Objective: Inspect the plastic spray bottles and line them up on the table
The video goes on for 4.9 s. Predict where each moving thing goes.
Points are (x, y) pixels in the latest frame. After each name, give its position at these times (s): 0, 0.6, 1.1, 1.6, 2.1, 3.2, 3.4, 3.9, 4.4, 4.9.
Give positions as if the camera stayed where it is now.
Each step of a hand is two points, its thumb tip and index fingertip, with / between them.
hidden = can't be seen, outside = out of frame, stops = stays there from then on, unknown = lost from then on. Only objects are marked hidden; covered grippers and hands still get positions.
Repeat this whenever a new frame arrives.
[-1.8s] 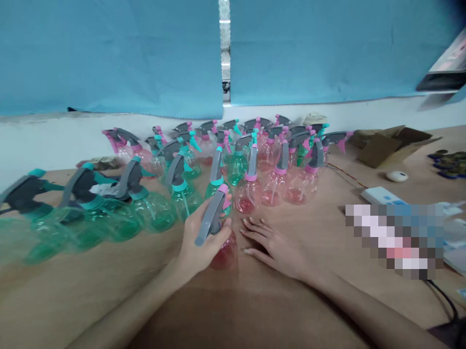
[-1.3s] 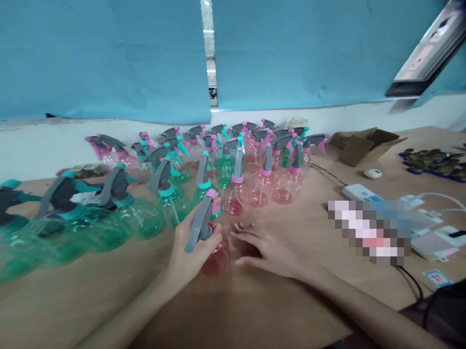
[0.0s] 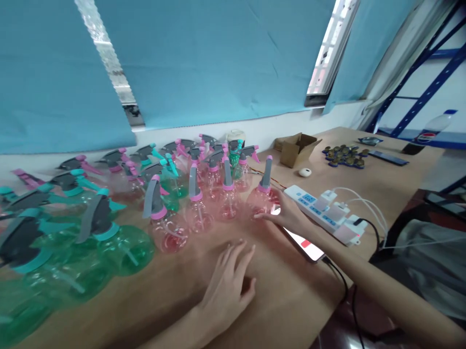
pink spray bottle: (264, 196) (257, 189) (250, 208) stops
left hand: (246, 279)/(254, 250) (249, 277)/(252, 256) (215, 311)/(222, 291) outside unknown
right hand: (259, 217)/(264, 191) (250, 209)/(265, 179) (214, 290)/(200, 281) outside unknown

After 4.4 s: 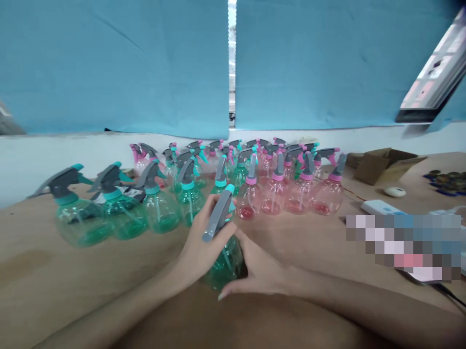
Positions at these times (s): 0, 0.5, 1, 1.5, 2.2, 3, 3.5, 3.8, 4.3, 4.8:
left hand: (232, 221)/(232, 201) (224, 216)/(227, 209) (223, 216)/(223, 216) (225, 218)/(226, 208) (226, 215)/(229, 198) (226, 214)/(228, 204) unknown
right hand: (222, 304)/(219, 228) (241, 275)/(232, 231) (241, 278)/(231, 236) (241, 277)/(231, 235) (240, 273)/(232, 237) stops

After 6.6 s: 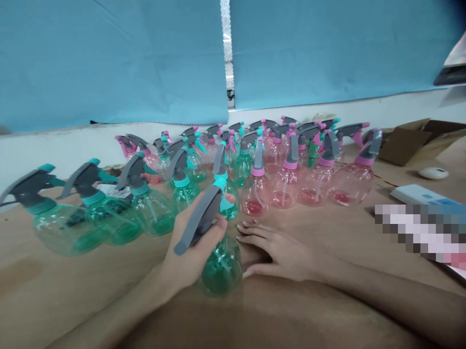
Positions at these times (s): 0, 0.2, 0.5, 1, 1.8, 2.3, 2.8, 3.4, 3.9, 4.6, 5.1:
green spray bottle: (218, 253) (219, 253) hidden hidden (215, 256) (216, 254) (216, 253) (216, 253) (215, 253) (207, 256) (207, 257)

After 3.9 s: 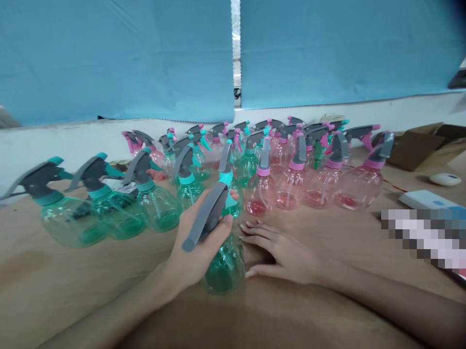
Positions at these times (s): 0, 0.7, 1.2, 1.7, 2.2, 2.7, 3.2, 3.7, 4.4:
green spray bottle: (222, 252) (218, 255) (222, 253) (203, 261) (68, 302) outside (30, 237) (31, 235) (32, 231)
green spray bottle: (68, 212) (68, 212) (68, 212) (68, 212) (68, 212) (68, 212) (67, 230) (73, 230) (35, 322)
left hand: (230, 217)/(229, 208) (228, 220)/(232, 214) (229, 219)/(235, 198) (201, 233)/(205, 227) (25, 273)/(43, 257) outside outside outside outside/(1, 268)
right hand: (250, 280)/(240, 238) (251, 281)/(240, 238) (252, 285)/(239, 239) (247, 291)/(234, 242) (73, 283)/(92, 251) (18, 252)/(61, 208) (9, 243)/(65, 204) (23, 239)/(67, 218) outside/(24, 294)

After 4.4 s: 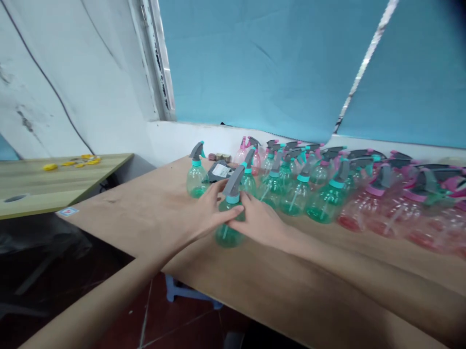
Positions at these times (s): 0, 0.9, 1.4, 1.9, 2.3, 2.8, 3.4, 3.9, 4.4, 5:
green spray bottle: (230, 215) (341, 231) (344, 229) (348, 228) (351, 227) (350, 227) (349, 228) (354, 226) (349, 225) (343, 224)
left hand: (241, 207)/(232, 183) (368, 212)/(376, 199) unknown
right hand: (227, 218)/(232, 199) (355, 248)/(345, 221) (359, 265)/(338, 227) (361, 265)/(338, 228) (360, 261)/(339, 228) (359, 258)/(338, 228) (360, 262)/(339, 228) (361, 261)/(339, 228) (360, 260)/(338, 228) (360, 257)/(339, 229)

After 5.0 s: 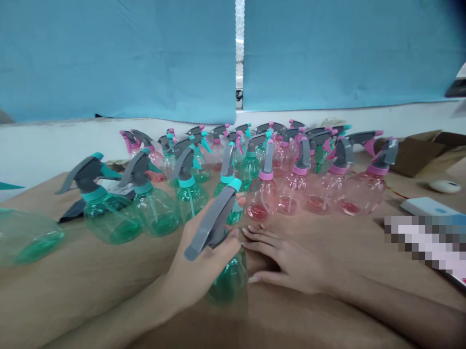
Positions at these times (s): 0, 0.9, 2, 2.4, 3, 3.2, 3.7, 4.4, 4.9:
left hand: (234, 230)/(236, 219) (243, 224)/(247, 191) (237, 230)/(240, 217) (241, 229)/(244, 199) (240, 231)/(244, 201) (235, 229)/(244, 206) (236, 233)/(238, 216) (235, 230)/(235, 215) (231, 230)/(235, 219)
right hand: (255, 286)/(242, 242) (255, 289)/(242, 243) (256, 280)/(249, 239) (256, 275)/(249, 240) (256, 273)/(249, 241) (256, 273)/(249, 240) (257, 271)/(248, 242) stops

